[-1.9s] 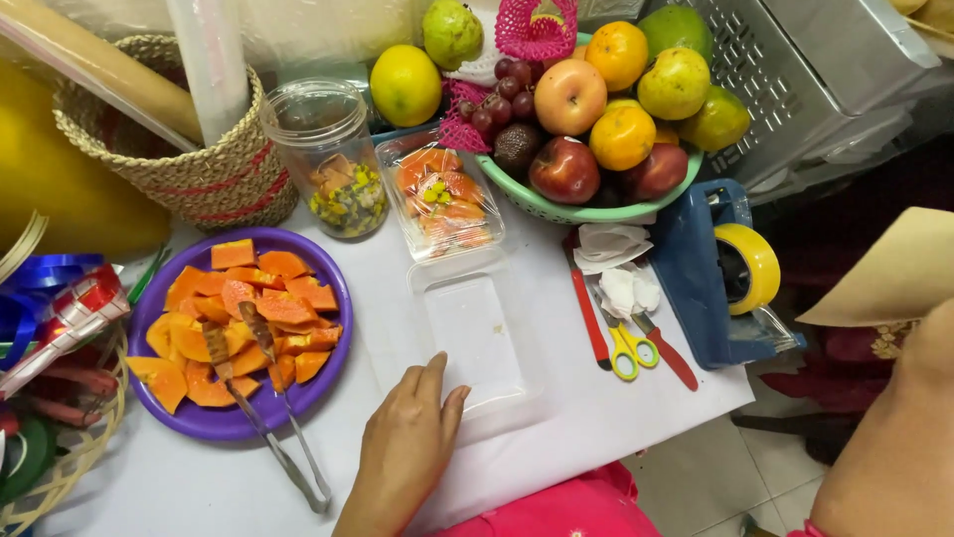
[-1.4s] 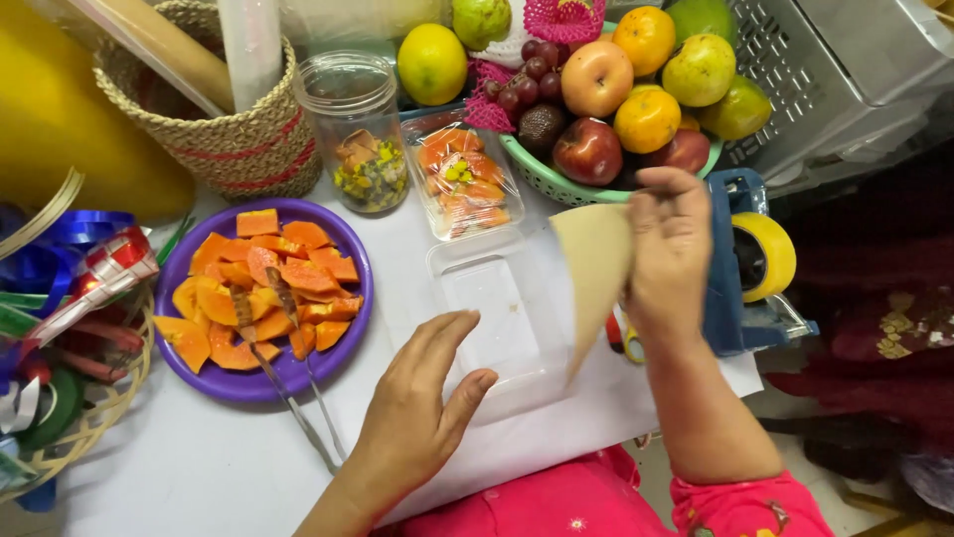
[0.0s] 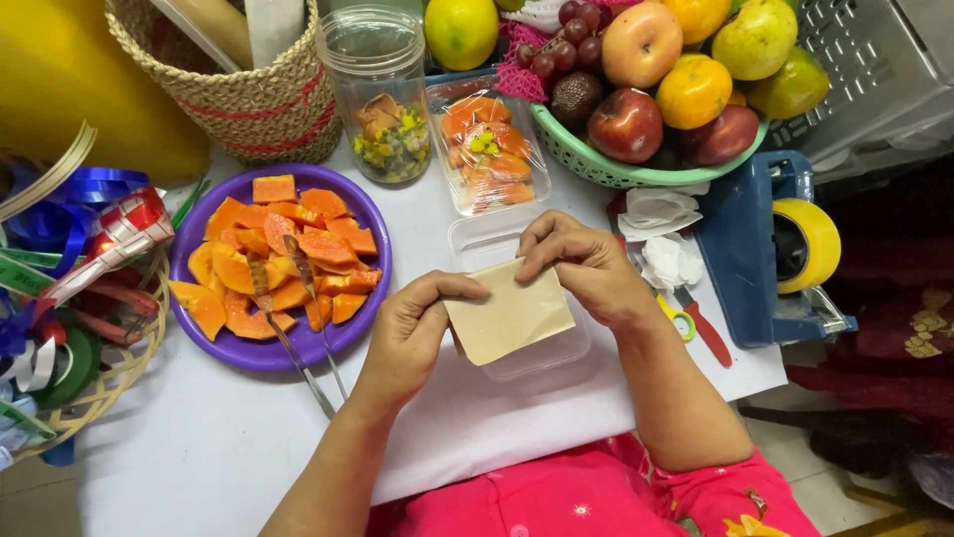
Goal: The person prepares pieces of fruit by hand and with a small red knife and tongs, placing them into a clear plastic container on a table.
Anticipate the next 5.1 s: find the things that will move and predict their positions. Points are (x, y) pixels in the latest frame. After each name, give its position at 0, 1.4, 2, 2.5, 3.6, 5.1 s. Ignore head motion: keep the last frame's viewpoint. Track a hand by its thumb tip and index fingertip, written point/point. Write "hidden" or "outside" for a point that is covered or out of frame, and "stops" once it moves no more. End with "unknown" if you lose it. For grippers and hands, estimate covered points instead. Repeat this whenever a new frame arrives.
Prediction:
brown paper piece: (507, 312) (480, 267) (482, 261) (477, 255) (493, 304) (458, 276)
left hand: (446, 300)/(481, 292) (443, 283)/(432, 243) (461, 288)/(454, 250) (450, 281)/(448, 267) (486, 312)/(485, 296) (447, 278)/(448, 261)
right hand: (538, 274)/(521, 270) (521, 255)/(535, 216) (515, 263)/(513, 241) (512, 261)/(506, 244) (499, 278)/(494, 274) (656, 273)/(652, 266)

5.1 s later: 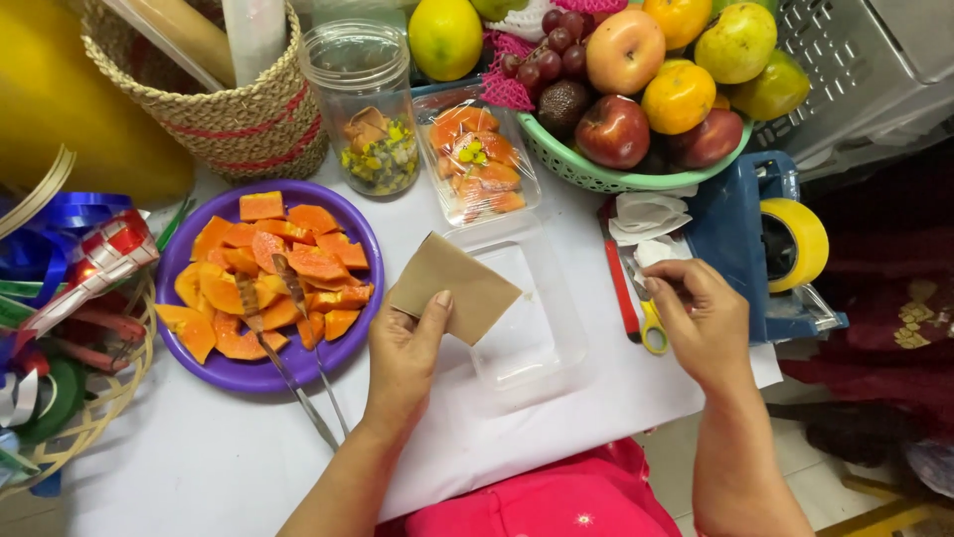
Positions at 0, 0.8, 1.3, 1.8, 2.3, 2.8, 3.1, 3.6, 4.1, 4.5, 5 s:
brown paper piece: (453, 288) (453, 285) (458, 286) (454, 285) (467, 291) (475, 301) (475, 304) (483, 312) (480, 306) (487, 311) (490, 317)
small red utility knife: (620, 283) (626, 278) (572, 332) (576, 322) (566, 317) (561, 314) (565, 312) (559, 311) (556, 307) (567, 300) (563, 295)
left hand: (442, 291)/(443, 273) (445, 280)/(444, 262) (456, 284)/(453, 267) (448, 280)/(445, 265) (481, 308)/(454, 280) (487, 316)/(461, 293) (490, 318)/(465, 293) (498, 326)/(477, 298) (481, 300)/(478, 301) (480, 311)/(481, 313) (484, 315)/(485, 317)
right hand: (652, 278)/(647, 271) (638, 311)/(640, 285) (593, 356)/(578, 331) (603, 344)/(589, 320) (588, 335)/(577, 312) (579, 327)/(572, 312) (588, 323)/(581, 311) (579, 319)/(572, 309) (577, 314)/(570, 305) (585, 307)/(577, 296) (579, 301)/(574, 292)

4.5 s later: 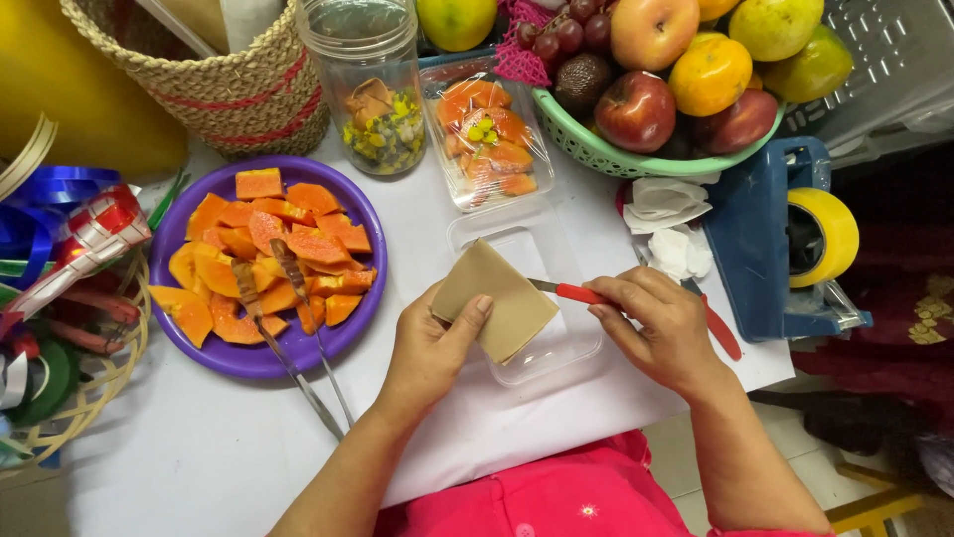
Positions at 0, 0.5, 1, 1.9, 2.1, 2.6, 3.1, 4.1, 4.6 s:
brown paper piece: (493, 301) (497, 308) (499, 311) (506, 323) (507, 328) (504, 330) (493, 312) (507, 311) (497, 307)
brown paper piece: hidden hidden hidden hidden hidden (523, 295) (515, 336) (702, 262) (637, 248)
small red utility knife: (580, 294) (575, 289) (559, 292) (555, 286) (585, 262) (615, 240) (639, 289) stops
left hand: (487, 301)/(487, 303) (490, 305)/(491, 307) (499, 308)/(500, 305) (488, 304)/(495, 333) (489, 309)/(495, 335) (506, 312)/(506, 314) (510, 305)/(512, 323) (485, 313)/(489, 313) (479, 304)/(478, 314)
right hand: (596, 300)/(588, 288) (590, 294)/(585, 284) (577, 296)/(571, 287) (570, 288)/(567, 279) (601, 271)/(596, 259) (631, 268)/(630, 235) (519, 319)/(530, 258) (733, 243)/(727, 232) (659, 225)/(663, 219)

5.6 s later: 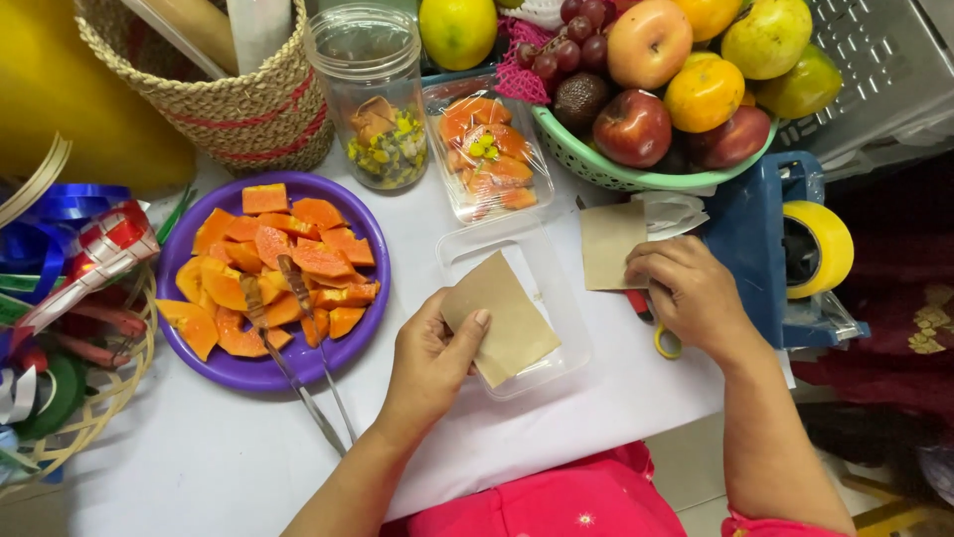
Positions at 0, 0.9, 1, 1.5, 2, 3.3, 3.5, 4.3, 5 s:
left hand: (482, 314)/(486, 310) (536, 357)/(517, 331) (573, 384)/(515, 360) (509, 363)/(515, 334) (505, 364)/(508, 345) (539, 415)/(521, 341) (541, 408)/(527, 332) (202, 277)/(188, 256) (154, 286)/(141, 259)
right hand: (650, 274)/(631, 274) (533, 287)/(530, 274) (538, 284)/(533, 280) (522, 289)/(513, 275) (527, 311)/(516, 301) (546, 274)/(524, 263) (543, 274)/(521, 261) (549, 259)/(538, 248) (332, 484)/(318, 388)

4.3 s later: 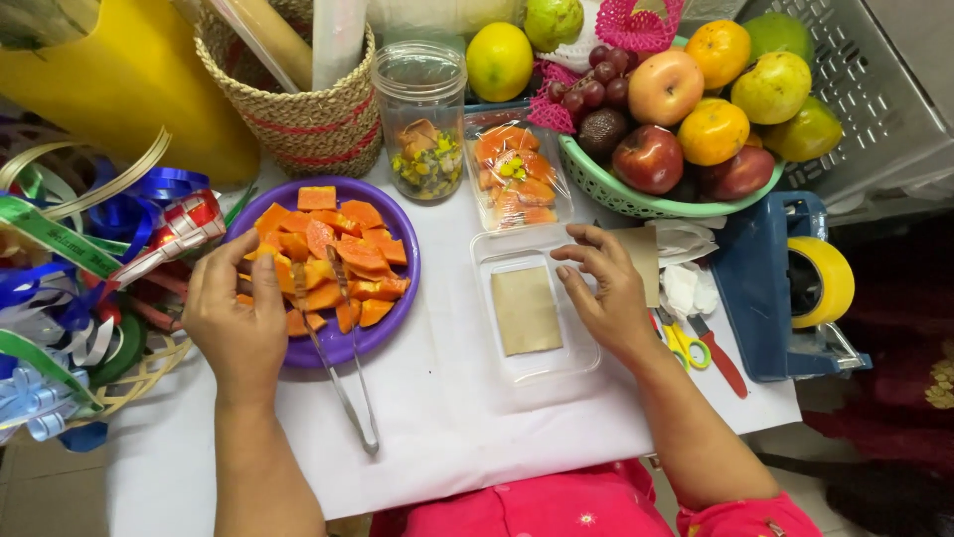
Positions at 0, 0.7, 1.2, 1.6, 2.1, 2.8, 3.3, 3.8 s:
metal tongs: (337, 351) (333, 344) (341, 332) (368, 320) (389, 311) (414, 288) (420, 281) (422, 278)
left hand: (261, 251)/(252, 232) (219, 256)/(211, 232) (236, 253)/(226, 234) (231, 255)/(221, 233) (225, 251)/(217, 236) (210, 249)/(209, 233) (213, 250)/(214, 235) (217, 247)/(219, 233)
right hand: (563, 268)/(553, 256) (347, 453)/(345, 362) (350, 401)/(343, 318) (416, 377)/(387, 312) (430, 349)/(406, 293) (458, 320)/(426, 274) (462, 314)/(437, 268) (465, 309)/(441, 267)

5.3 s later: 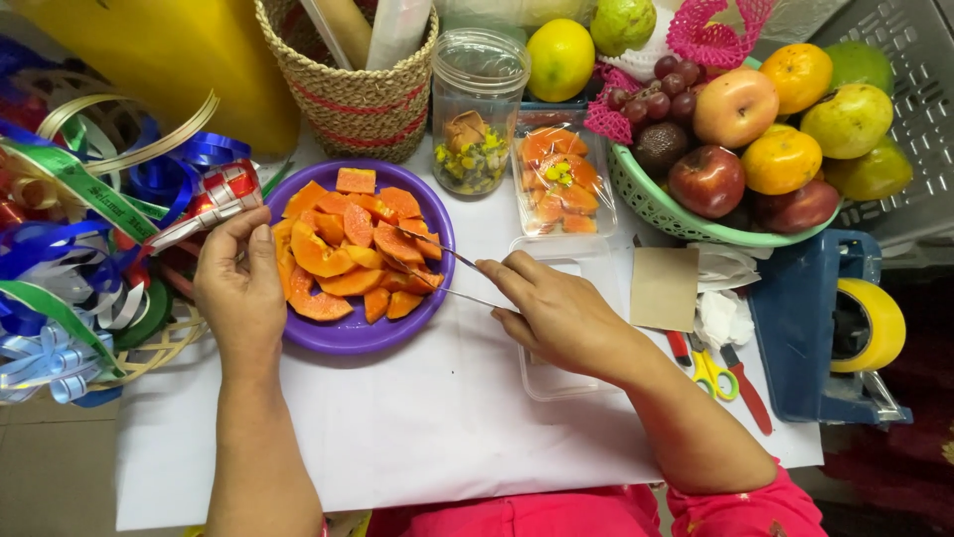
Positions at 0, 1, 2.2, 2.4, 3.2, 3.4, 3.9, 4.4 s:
metal tongs: (455, 277) (501, 289) (504, 288) (493, 293) (501, 293) (580, 289) (628, 341) (634, 322)
orange papaya slice: (398, 245) (398, 244) (398, 244) (405, 250) (415, 249) (499, 226) (553, 288) (550, 287)
right hand: (501, 314)/(483, 266) (538, 300)/(515, 286) (538, 296)/(516, 307) (518, 303)/(495, 298) (528, 313)/(503, 292) (617, 317)/(590, 290) (660, 368)/(632, 333) (667, 341)/(640, 331)

